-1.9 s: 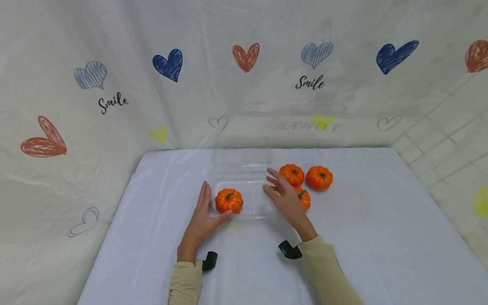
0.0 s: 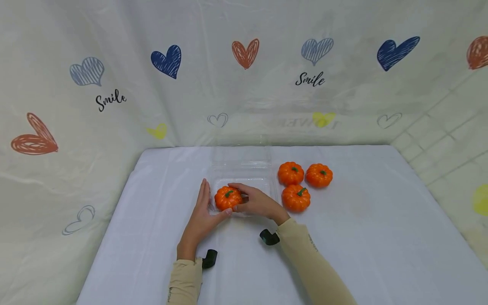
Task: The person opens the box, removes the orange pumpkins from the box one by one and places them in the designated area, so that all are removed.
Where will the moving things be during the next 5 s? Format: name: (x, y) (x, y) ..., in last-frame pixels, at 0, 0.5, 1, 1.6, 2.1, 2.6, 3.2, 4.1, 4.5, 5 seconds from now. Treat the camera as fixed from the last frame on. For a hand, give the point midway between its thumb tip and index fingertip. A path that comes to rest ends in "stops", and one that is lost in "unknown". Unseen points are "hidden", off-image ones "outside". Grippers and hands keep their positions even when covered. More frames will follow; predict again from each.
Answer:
small orange pumpkin: (228, 198) (229, 196) (231, 191) (235, 185) (247, 181) (262, 179) (279, 177) (304, 178) (319, 182) (327, 190)
right hand: (236, 197) (237, 195) (240, 190) (244, 184) (256, 181) (272, 179) (291, 178) (316, 177) (330, 180) (340, 188)

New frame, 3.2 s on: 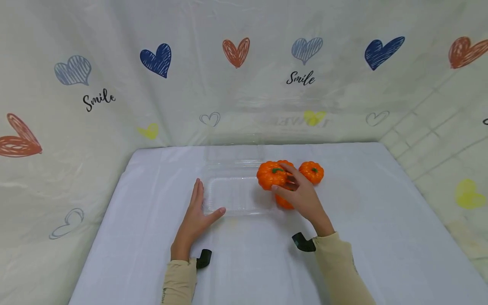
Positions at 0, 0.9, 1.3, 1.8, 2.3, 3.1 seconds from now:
small orange pumpkin: (271, 175) (296, 176) (311, 179) (318, 187) (319, 196) (317, 197)
right hand: (283, 176) (308, 175) (321, 178) (330, 185) (330, 194) (327, 196)

